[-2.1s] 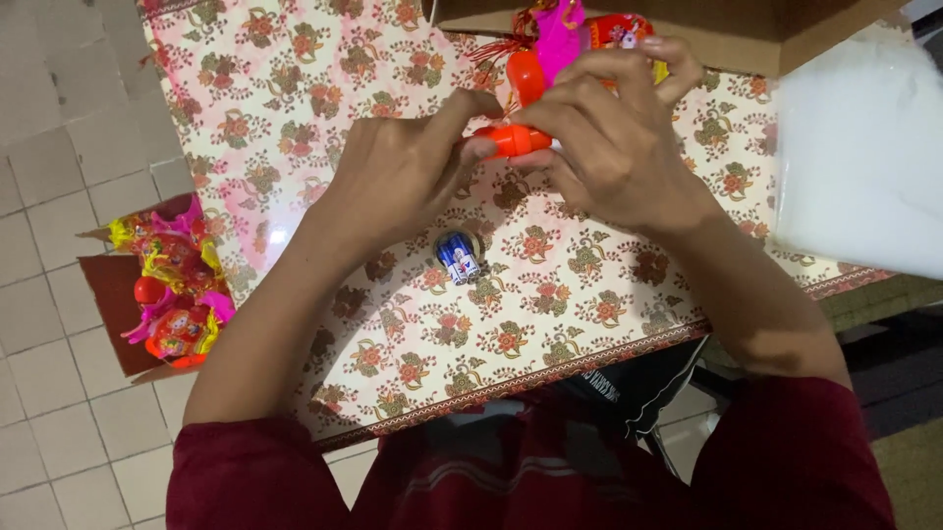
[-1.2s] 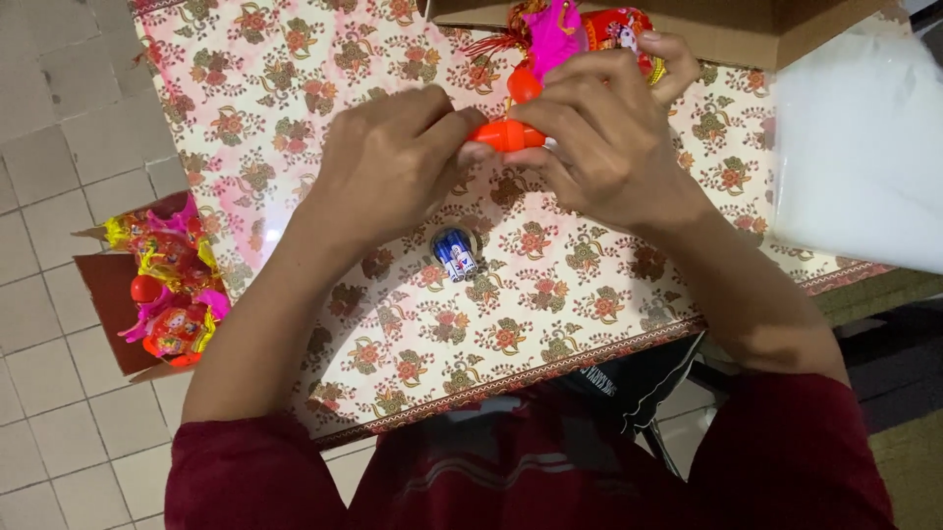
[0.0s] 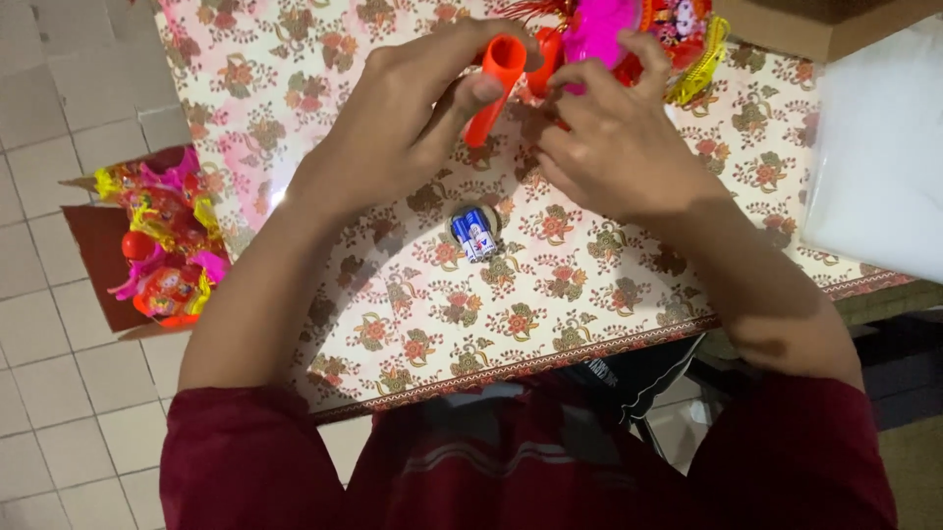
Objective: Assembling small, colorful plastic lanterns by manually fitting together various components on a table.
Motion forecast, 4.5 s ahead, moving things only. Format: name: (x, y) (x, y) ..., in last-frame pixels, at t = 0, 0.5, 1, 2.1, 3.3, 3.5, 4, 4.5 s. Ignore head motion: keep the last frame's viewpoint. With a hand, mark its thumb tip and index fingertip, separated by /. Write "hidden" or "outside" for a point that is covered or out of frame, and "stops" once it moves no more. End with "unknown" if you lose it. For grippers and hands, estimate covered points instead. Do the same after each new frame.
orange plastic handle tube: (492, 88) (504, 112) (497, 97) (534, 141) (499, 102) (508, 104) (514, 110) (520, 102)
orange handle cap: (556, 130) (556, 144) (556, 144) hidden (578, 90) (570, 97) (564, 108) (579, 103)
blue and white battery: (480, 231) (478, 221) (579, 128) hidden hidden hidden hidden hidden
blue and white battery: (467, 237) (470, 240) (564, 161) (564, 147) (538, 99) (549, 101) hidden hidden
left hand: (493, 85)/(532, 45) (537, 135)/(508, 93) (527, 112)/(508, 88) (554, 153)/(551, 118) (519, 115)/(497, 87) (529, 122)/(514, 82) (540, 130)/(527, 86) (518, 109)/(536, 62)
right hand: (537, 155)/(534, 138) (486, 269)/(457, 229) (619, 164)/(589, 124) (550, 175)/(573, 149) (574, 104)/(590, 47) (556, 112)/(578, 87) (548, 132)/(564, 87) (563, 124)/(574, 77)

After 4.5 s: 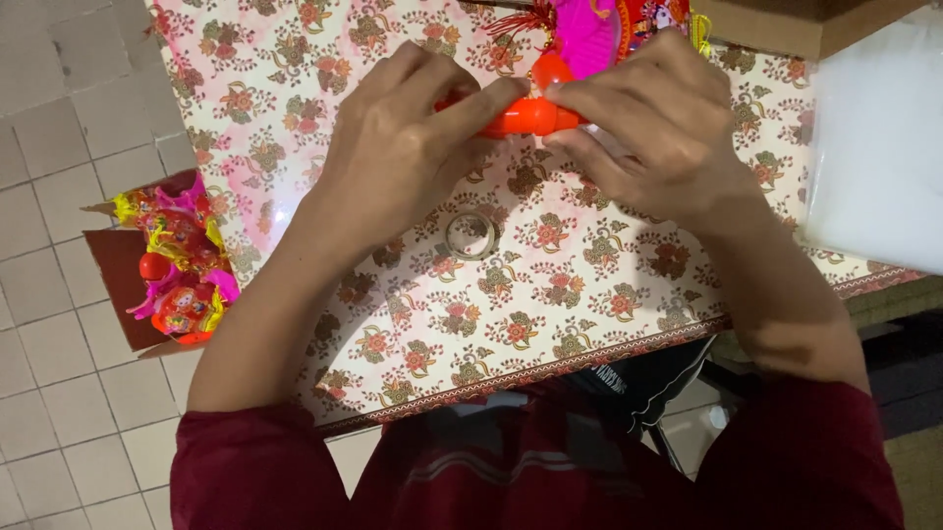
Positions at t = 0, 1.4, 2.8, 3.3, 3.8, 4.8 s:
orange handle cap: (554, 116) (560, 121) (550, 120) (551, 117) (555, 111) (585, 117)
left hand: (501, 124)/(512, 79) (513, 141)/(503, 90) (509, 131)/(485, 105) (495, 130)/(472, 104) (487, 115)/(479, 98) (534, 120)/(496, 104)
right hand: (542, 137)/(551, 91) (546, 142)/(562, 97) (543, 133)/(547, 98) (541, 135)/(551, 103) (554, 116)/(551, 97) (643, 81)/(594, 91)

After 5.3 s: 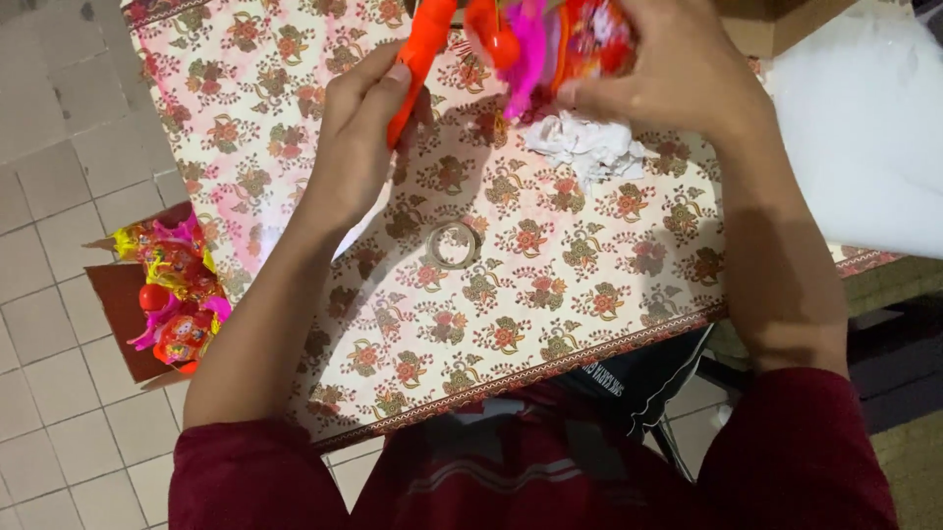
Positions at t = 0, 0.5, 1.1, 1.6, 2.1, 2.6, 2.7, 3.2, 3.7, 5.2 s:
orange plastic handle tube: (414, 71) (387, 62) (387, 67) (395, 47) (435, 154) (449, 153) (454, 146) (476, 160) (468, 145) (471, 151)
orange handle cap: (438, 9) (394, 9) (409, 10) (421, 11) (477, 156) (496, 153) (500, 143) (507, 156) (514, 146) (514, 144)
red lantern with pink roof and yellow tassel: (575, 41) (561, 49) (555, 50) (559, 39) (559, 50) (549, 61) (555, 52) stops
left hand: (402, 71)/(441, 62) (385, 55)/(412, 19) (381, 55)/(417, 26) (394, 55)/(412, 24) (444, 162)/(432, 160) (448, 162)/(445, 149) (456, 159)/(458, 133) (462, 147)/(457, 184) (489, 146)/(475, 119) (492, 162)/(467, 134)
right hand: (561, 98)/outside (606, 0)/outside (612, 4)/outside (579, 13)/outside (539, 101)/outside (565, 70)/(570, 38) (495, 144)/(503, 92) (500, 116)/(506, 133) (500, 177)/(510, 120) (493, 177)/(515, 119)

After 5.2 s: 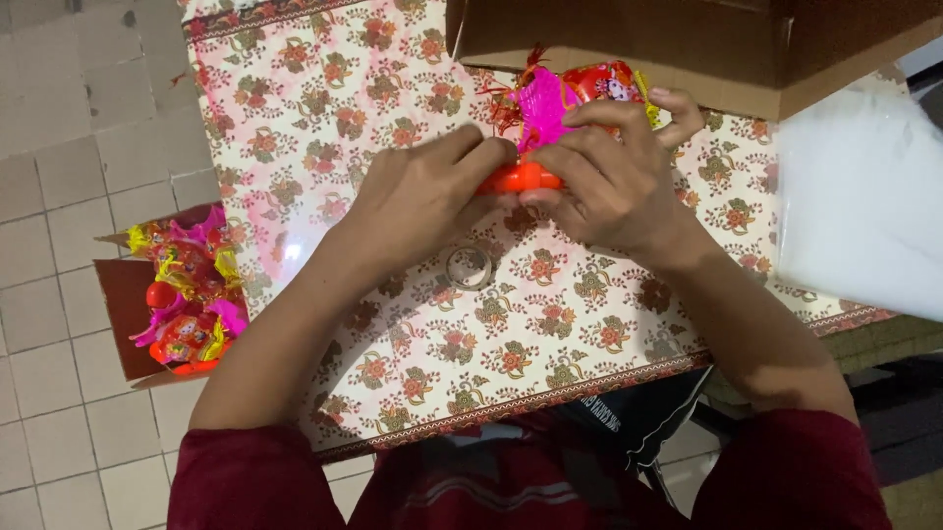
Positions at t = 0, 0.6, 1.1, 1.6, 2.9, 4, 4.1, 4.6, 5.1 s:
orange plastic handle tube: (498, 180) (474, 147) (505, 183) (415, 66) (450, 173) (435, 138) (417, 99) (405, 103) (419, 121)
orange handle cap: (539, 177) (545, 181) (565, 239) (565, 239) hidden hidden hidden hidden hidden
blue and white battery: hidden hidden hidden hidden hidden (528, 174) (529, 178) (480, 240) (481, 236)
blue and white battery: hidden (508, 140) (532, 183) (492, 243) (465, 257) (468, 243) stops
left hand: (516, 191)/(496, 164) (488, 156)/(496, 133) (512, 191)/(514, 179) (397, 59)/(432, 51) (473, 175)/(438, 184) (448, 148)/(466, 117) (435, 99)/(416, 83) (416, 91)/(399, 128) (438, 105)/(417, 134)
right hand: (518, 205)/(541, 154) (527, 178)/(528, 159) (521, 196)/(527, 174) (510, 246)/(516, 239) (480, 245)/(476, 248) (514, 192)/(511, 147) (510, 191)/(529, 152) (486, 255)/(476, 234) (490, 236)/(486, 216)

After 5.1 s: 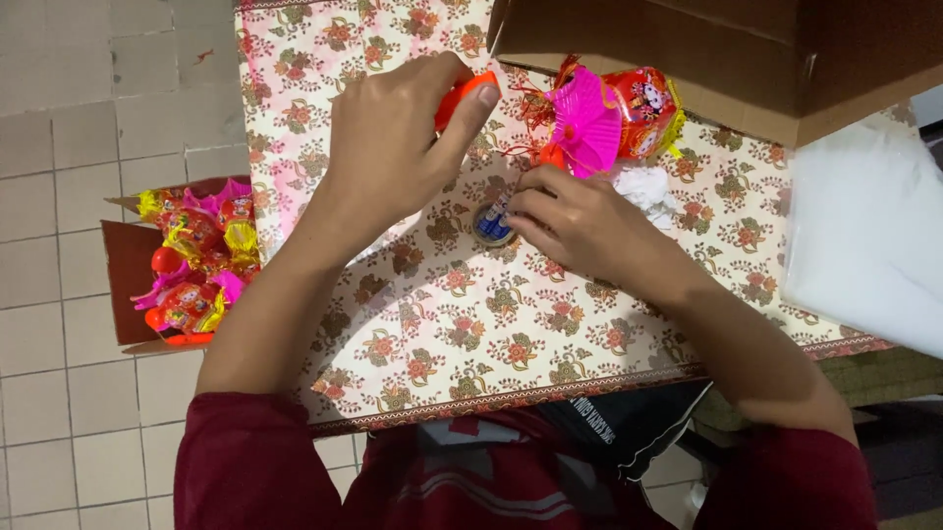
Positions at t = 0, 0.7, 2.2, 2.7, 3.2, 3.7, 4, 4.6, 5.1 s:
orange plastic handle tube: (463, 100) (511, 203) (537, 178) (542, 184) (536, 185) (521, 168) (524, 163) (525, 154) (535, 137)
orange handle cap: hidden (587, 233) (563, 179) (568, 185) (562, 187) (572, 176) (577, 171) (585, 159) (598, 138)
left hand: (485, 85)/(457, 114) (505, 230)/(507, 207) (544, 190)/(536, 173) (540, 169)/(559, 176) (551, 188)/(547, 183) (536, 188)/(540, 157) (547, 198)/(558, 140) (544, 169)/(512, 143) (500, 154)/(515, 113)
right hand: (511, 226)/(508, 206) (609, 242)/(581, 233) (573, 186)/(568, 179) (588, 194)/(574, 185) (570, 201)/(567, 183) (565, 192)/(573, 165) (578, 174)/(583, 156) (581, 168)/(588, 144) (594, 152)/(609, 122)

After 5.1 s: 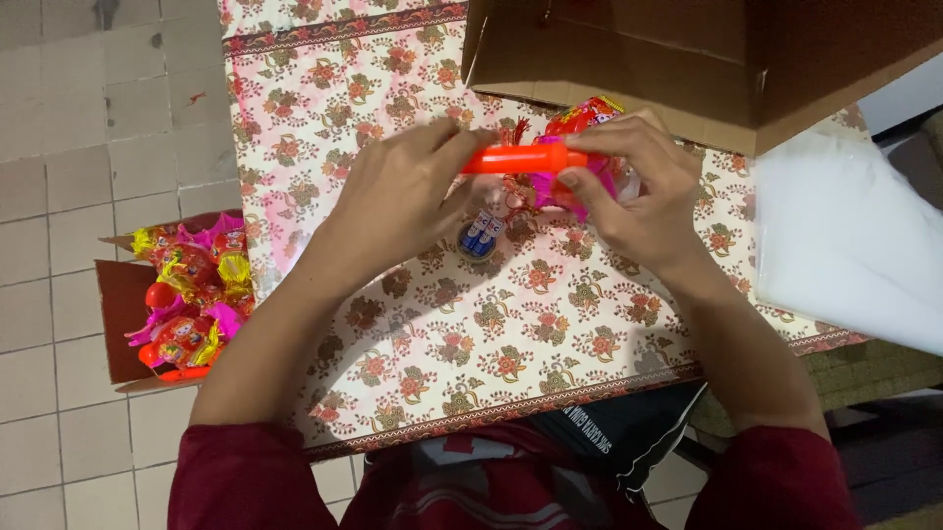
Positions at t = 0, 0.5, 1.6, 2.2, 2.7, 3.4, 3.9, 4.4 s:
orange plastic handle tube: (508, 159) (504, 169) (512, 168) (506, 168) (516, 170) (446, 128) (467, 135) (414, 118)
orange handle cap: (566, 158) (561, 169) (561, 172) (558, 170) (564, 174) (453, 54) (452, 80) (364, 65)
red lantern with pink roof and yellow tassel: (581, 135) (581, 135) (581, 135) (581, 135) (581, 135) (579, 137) (562, 129) (455, 67)
left hand: (478, 176)/(489, 139) (520, 196)/(495, 148) (510, 180)/(506, 149) (504, 151)/(495, 155) (525, 158)/(517, 143) (428, 92)/(469, 104) (513, 151)/(487, 103) (403, 70)/(436, 66)
right hand: (563, 171)/(575, 142) (558, 176)/(562, 157) (554, 183)/(561, 159) (556, 180)/(553, 159) (566, 190)/(561, 161) (562, 174)/(568, 89) (585, 150)/(586, 83) (583, 231)/(587, 148)

